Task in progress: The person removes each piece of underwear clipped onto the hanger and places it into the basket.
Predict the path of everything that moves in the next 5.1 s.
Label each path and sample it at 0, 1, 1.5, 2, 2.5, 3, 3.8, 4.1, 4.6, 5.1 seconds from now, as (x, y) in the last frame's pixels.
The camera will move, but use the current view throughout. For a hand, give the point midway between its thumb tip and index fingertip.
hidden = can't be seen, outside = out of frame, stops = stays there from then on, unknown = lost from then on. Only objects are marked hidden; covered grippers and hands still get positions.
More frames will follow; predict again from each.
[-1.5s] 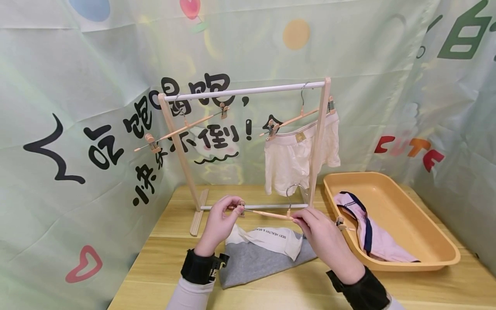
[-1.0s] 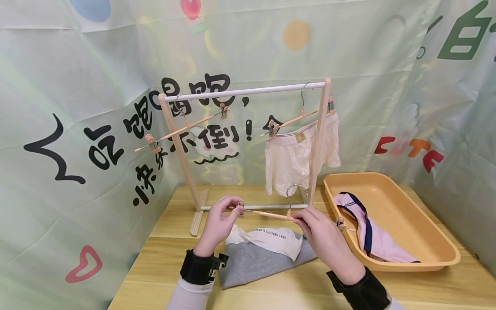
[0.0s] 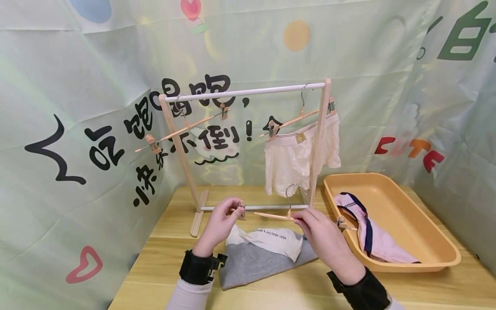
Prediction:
right hand: (298, 222) (297, 222) (297, 223) (298, 222) (298, 222) (300, 220) (299, 219) (298, 220) (299, 218) (288, 225)

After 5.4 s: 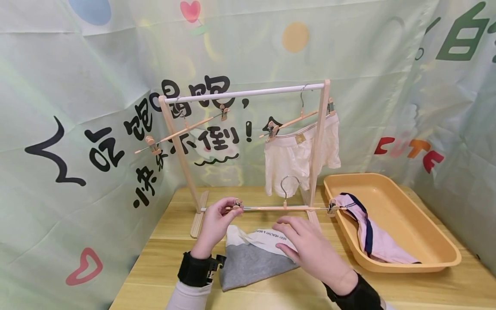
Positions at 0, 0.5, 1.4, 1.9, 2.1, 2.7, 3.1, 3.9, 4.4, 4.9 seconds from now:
right hand: (278, 237) (275, 245) (272, 256) (276, 257) (277, 257) (281, 258) (284, 253) (291, 254) (292, 249) unknown

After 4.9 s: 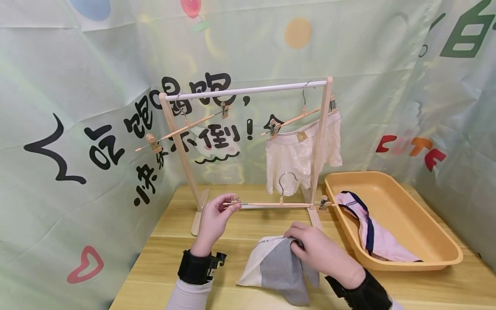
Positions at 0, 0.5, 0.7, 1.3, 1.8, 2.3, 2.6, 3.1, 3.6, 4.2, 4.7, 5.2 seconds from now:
gray underwear with white waistband: (274, 260) (282, 254) (286, 244) (335, 208) (368, 191) (382, 190) (384, 193) (388, 206) (378, 219) (372, 227) (371, 229) (373, 231)

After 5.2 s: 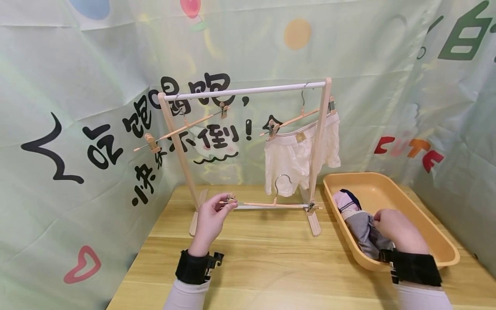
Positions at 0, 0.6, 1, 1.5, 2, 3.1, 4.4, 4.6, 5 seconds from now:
wooden clip hanger: (275, 205) (273, 203) (269, 195) (261, 186) (256, 180) (226, 165) (205, 157) stops
left hand: (240, 201) (237, 200) (230, 196) (221, 192) (213, 191) (182, 187) (164, 188) (164, 188) (168, 187)

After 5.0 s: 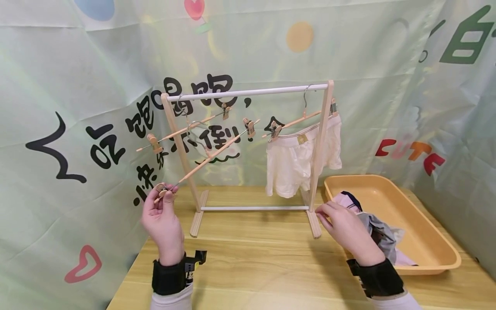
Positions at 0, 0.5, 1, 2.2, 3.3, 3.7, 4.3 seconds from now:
wooden clip hanger: (210, 158) (212, 158) (216, 158) (223, 151) (220, 128) (218, 124) (218, 123)
left hand: (170, 187) (175, 186) (179, 186) (188, 172) (186, 145) (185, 141) (184, 136)

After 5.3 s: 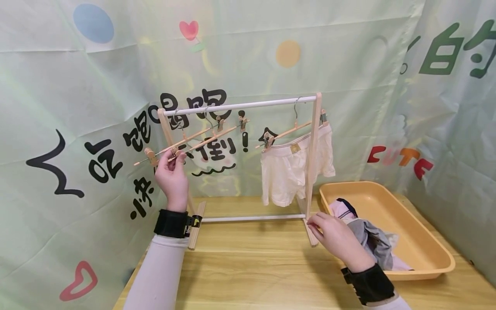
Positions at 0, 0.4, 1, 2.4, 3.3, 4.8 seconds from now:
left hand: (184, 150) (185, 150) (185, 151) (185, 158) (197, 164) (254, 158)

